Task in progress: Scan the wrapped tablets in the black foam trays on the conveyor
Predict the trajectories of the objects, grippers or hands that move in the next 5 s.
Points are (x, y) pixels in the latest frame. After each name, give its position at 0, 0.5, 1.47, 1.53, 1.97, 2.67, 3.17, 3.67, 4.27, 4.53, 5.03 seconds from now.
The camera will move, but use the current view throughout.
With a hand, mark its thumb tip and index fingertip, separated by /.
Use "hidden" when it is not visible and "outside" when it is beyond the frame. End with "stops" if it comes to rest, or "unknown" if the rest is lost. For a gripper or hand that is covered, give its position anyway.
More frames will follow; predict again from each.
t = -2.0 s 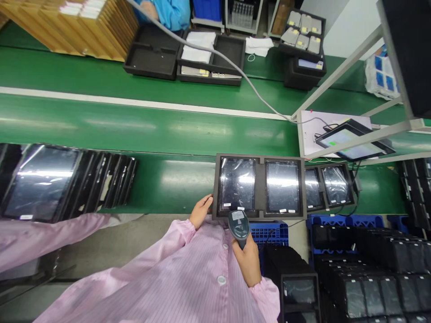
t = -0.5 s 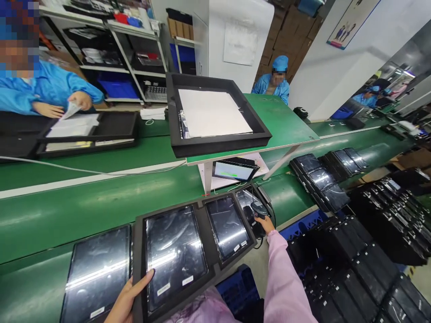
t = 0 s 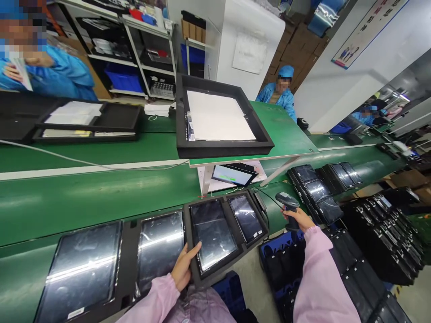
handheld barcode scanner: (288, 204) (278, 209) (217, 252) (190, 275) (156, 316) outside outside outside outside (185, 281) (199, 253)
black foam tray with two tablets: (227, 228) (233, 224) (240, 217) stops
black foam tray with two tablets: (125, 262) (125, 262) (125, 262) (125, 262) (125, 262) (125, 262) (125, 262) (125, 262) (108, 265) (114, 266) (119, 275)
left hand: (202, 243)/(199, 242) (210, 233)/(208, 236) (43, 299)/(46, 291) (42, 299)/(46, 290) (49, 298)/(68, 284) (49, 294)/(64, 285) (34, 294)/(55, 292) (34, 296)/(52, 294) (48, 292)/(66, 286) (67, 280)/(73, 281) (61, 301)/(64, 293)
right hand: (283, 212)/(283, 209) (275, 218)/(275, 215) (204, 267)/(211, 269) (178, 293)/(188, 291) outside outside outside outside outside (166, 294)/(176, 295) (190, 266)/(196, 262)

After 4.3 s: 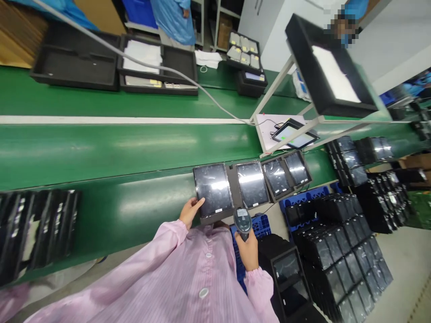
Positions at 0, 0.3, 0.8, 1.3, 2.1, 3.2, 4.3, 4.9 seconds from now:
handheld barcode scanner: (243, 223) (279, 203) (277, 191) (333, 212) (346, 210) hidden (264, 212) (233, 222)
black foam tray with two tablets: (233, 188) (235, 189) (240, 195) (277, 189) (335, 179) (324, 171) stops
left hand: (205, 197)/(202, 198) (210, 193)/(205, 196) (217, 202)/(209, 200) (254, 186)/(247, 185) (336, 162)/(328, 159) (245, 215)/(243, 215) (202, 211)/(200, 210) (205, 210)/(203, 211)
right hand: (238, 232)/(241, 228) (272, 207)/(272, 210) (275, 197)/(273, 196) (330, 210)/(322, 207) (343, 206)/(338, 207) unknown

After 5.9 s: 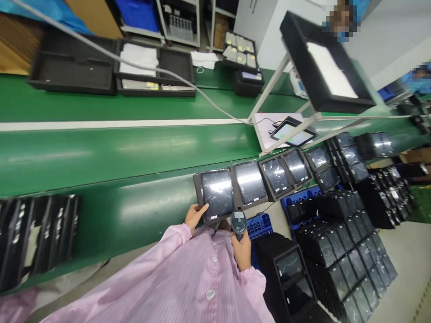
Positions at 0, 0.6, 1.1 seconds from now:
handheld barcode scanner: (238, 224) (283, 191) (333, 203)
black foam tray with two tablets: (233, 189) (237, 194) (295, 185)
left hand: (209, 204)/(205, 205) (213, 204)/(207, 203) (283, 175)/(274, 172)
right hand: (234, 234)/(235, 229) (280, 192)/(278, 193) (331, 203)/(325, 203)

